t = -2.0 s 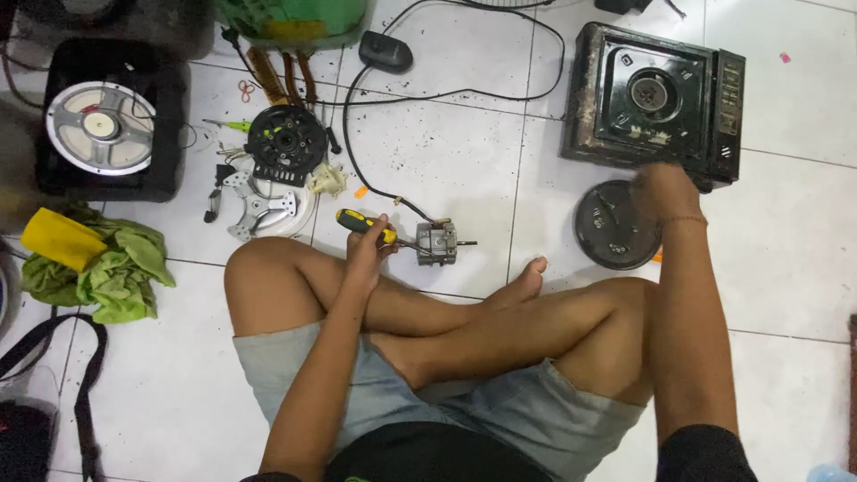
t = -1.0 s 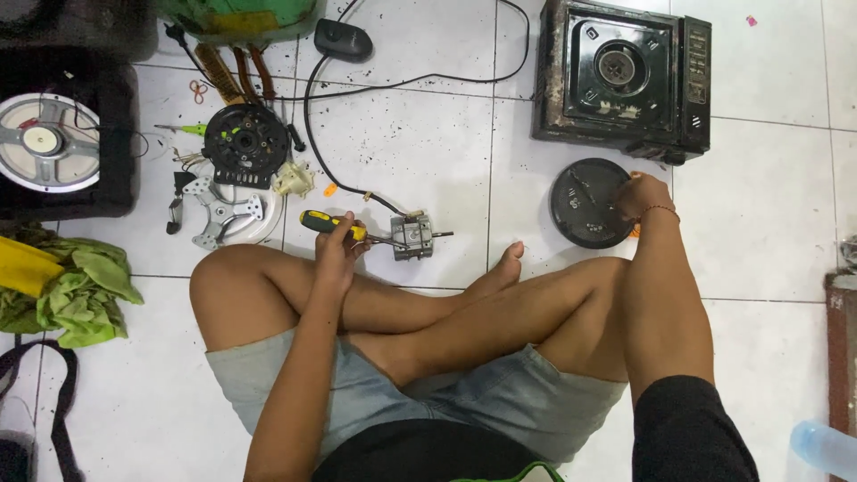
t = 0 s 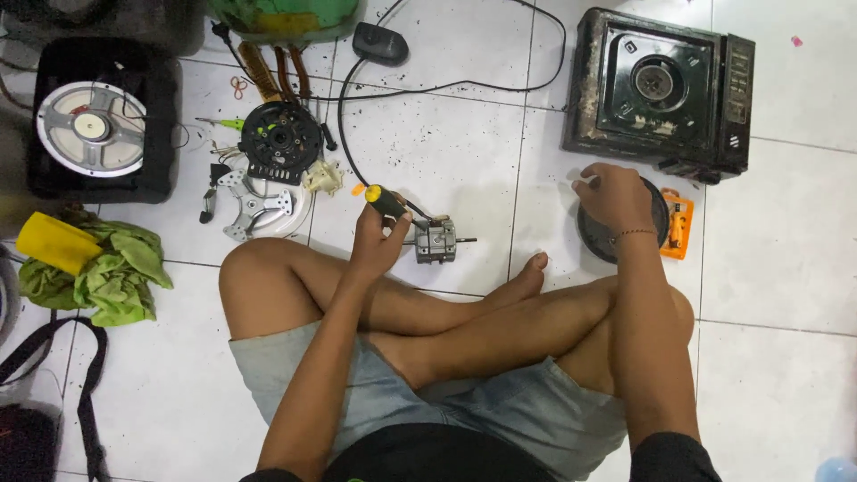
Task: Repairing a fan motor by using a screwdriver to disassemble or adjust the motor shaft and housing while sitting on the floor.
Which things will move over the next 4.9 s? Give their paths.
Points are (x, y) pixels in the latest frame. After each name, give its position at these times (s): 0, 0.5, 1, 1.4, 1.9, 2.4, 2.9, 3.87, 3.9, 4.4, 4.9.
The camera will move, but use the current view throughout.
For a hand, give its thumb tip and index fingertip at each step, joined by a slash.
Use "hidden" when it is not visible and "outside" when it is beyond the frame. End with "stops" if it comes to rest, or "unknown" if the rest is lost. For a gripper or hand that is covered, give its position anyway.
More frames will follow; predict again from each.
yellow and black screwdriver: (391, 208) (396, 206) (432, 208) hidden hidden hidden hidden hidden hidden (428, 225) hidden
left hand: (407, 214)/(402, 202) (411, 215)/(407, 203) (433, 226)/(431, 207) (436, 266)/(420, 218) (437, 266)/(429, 240) (431, 268)/(424, 236) (434, 269)/(430, 228) stops
right hand: (583, 187)/(585, 178) (577, 190)/(581, 179) (437, 195)/(448, 172) (400, 192)/(443, 217) (410, 214)/(442, 214) (410, 216)/(440, 207) (423, 218)/(434, 190) (432, 219)/(433, 210) (429, 217)/(429, 205) (436, 216)/(424, 199) (432, 217)/(420, 206)

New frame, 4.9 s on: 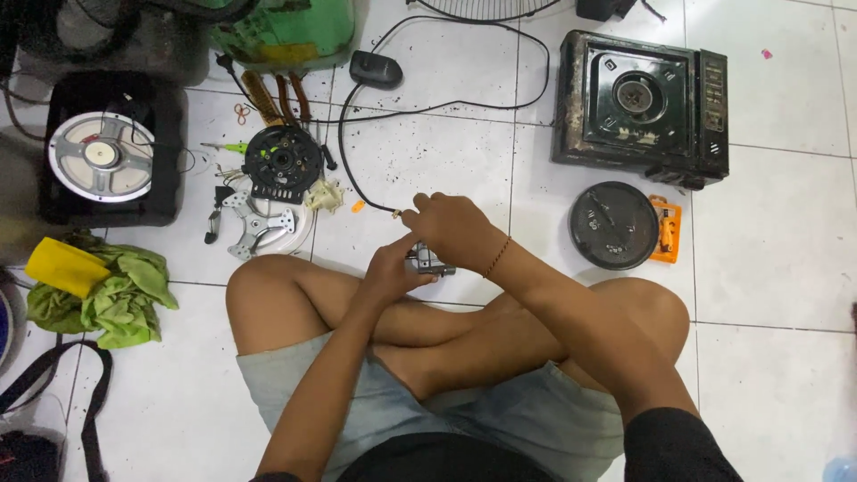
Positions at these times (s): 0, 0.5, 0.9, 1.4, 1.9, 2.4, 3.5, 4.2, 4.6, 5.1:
left hand: (433, 285)/(425, 240) (436, 285)/(426, 241) (434, 285)/(426, 239) (434, 285)/(425, 239) (436, 285)/(428, 246) (435, 271)/(429, 241) (419, 252)/(428, 243) stops
right hand: (428, 231)/(416, 220) (422, 233)/(420, 223) (440, 234)/(441, 231) (451, 243)/(433, 207) (432, 238)/(445, 236) (436, 232)/(453, 236) (437, 232)/(445, 230) (443, 236)/(454, 239) stops

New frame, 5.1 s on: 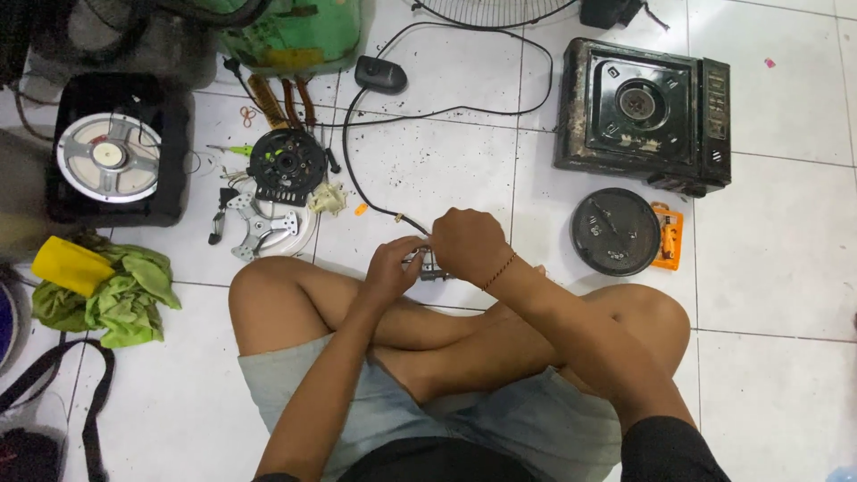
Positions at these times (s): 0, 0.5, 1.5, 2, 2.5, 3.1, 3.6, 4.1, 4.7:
right hand: (452, 242)/(458, 244) (445, 239)/(446, 236) (442, 246)/(426, 224) (455, 237)/(439, 228) (442, 242)/(424, 233) (440, 255)/(444, 250) (445, 247)/(446, 248) (440, 244)/(439, 240) (438, 250)/(433, 245)

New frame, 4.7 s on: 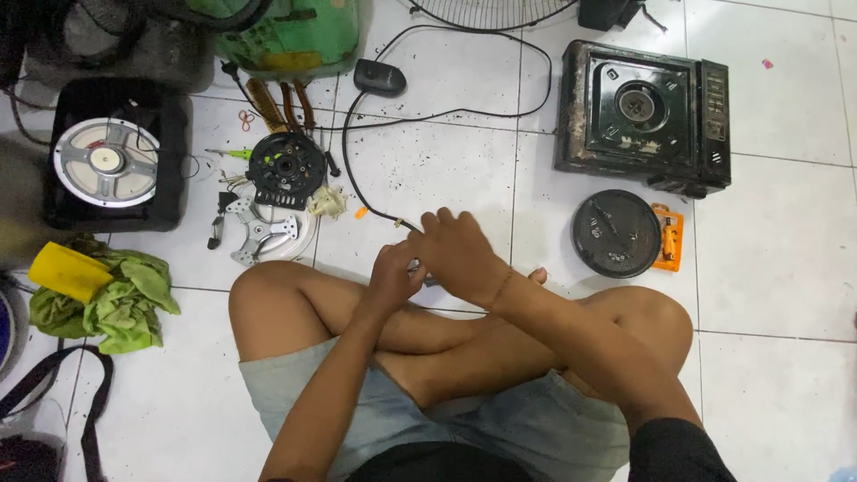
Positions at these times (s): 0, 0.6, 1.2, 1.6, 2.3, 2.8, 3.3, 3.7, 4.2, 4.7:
right hand: (438, 252)/(432, 247) (494, 235)/(505, 234) (472, 269)/(467, 269) (469, 270)/(464, 269) (469, 268)/(465, 267) (468, 268)/(466, 267) (468, 268)/(467, 268) (470, 267)/(466, 266) (469, 269)/(467, 267) (472, 267)/(469, 255)

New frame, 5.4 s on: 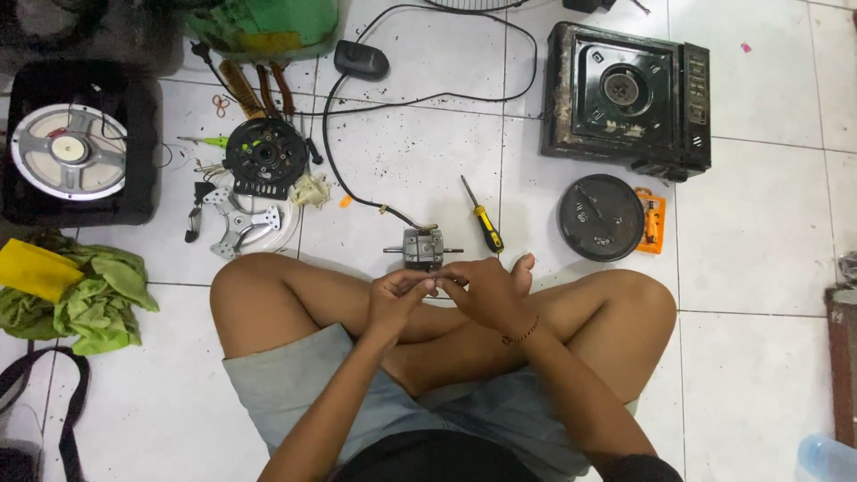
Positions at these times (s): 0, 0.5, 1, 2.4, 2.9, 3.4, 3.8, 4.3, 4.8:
small metal motor bracket: (423, 246) (423, 246) (423, 246) (396, 240) (312, 222) stops
left hand: (435, 284)/(432, 275) (421, 279)/(420, 268) (420, 276)/(419, 266) (405, 232)/(394, 226) (302, 223)/(306, 219) (297, 216)/(299, 216) (330, 225)/(309, 206) (424, 274)/(406, 229) (417, 277)/(413, 229)
right hand: (445, 280)/(437, 278) (578, 226)/(571, 221) (630, 227)/(637, 241) (474, 219)/(474, 212) (472, 222)/(471, 217) (471, 225)/(473, 221) (488, 243)/(500, 230) (481, 237)/(487, 237) (484, 226)/(484, 227)

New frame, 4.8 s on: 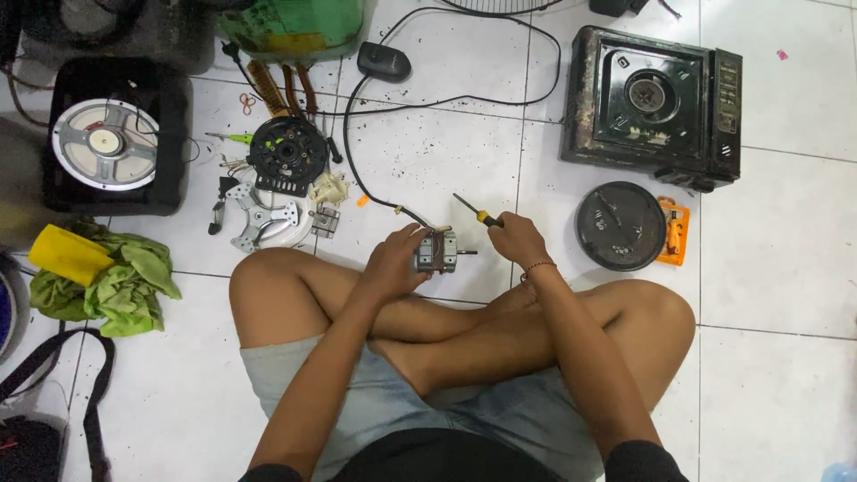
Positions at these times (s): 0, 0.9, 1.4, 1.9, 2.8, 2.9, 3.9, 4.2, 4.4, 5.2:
yellow and black screwdriver: (482, 216) (484, 209) (481, 200) (474, 216) (488, 239) stops
left hand: (428, 279)/(426, 231) (431, 274)/(449, 233) (443, 260)/(415, 224) (430, 259)/(421, 228) (432, 266)/(426, 228) (431, 268)/(427, 230) (421, 238)/(426, 235) stops
right hand: (497, 230)/(497, 232) (497, 225)/(499, 223) (488, 228)/(495, 213) (472, 231)/(480, 240) (494, 245)/(493, 241) (494, 246)/(493, 242) (492, 244)/(492, 244) (491, 250)/(491, 250) stops

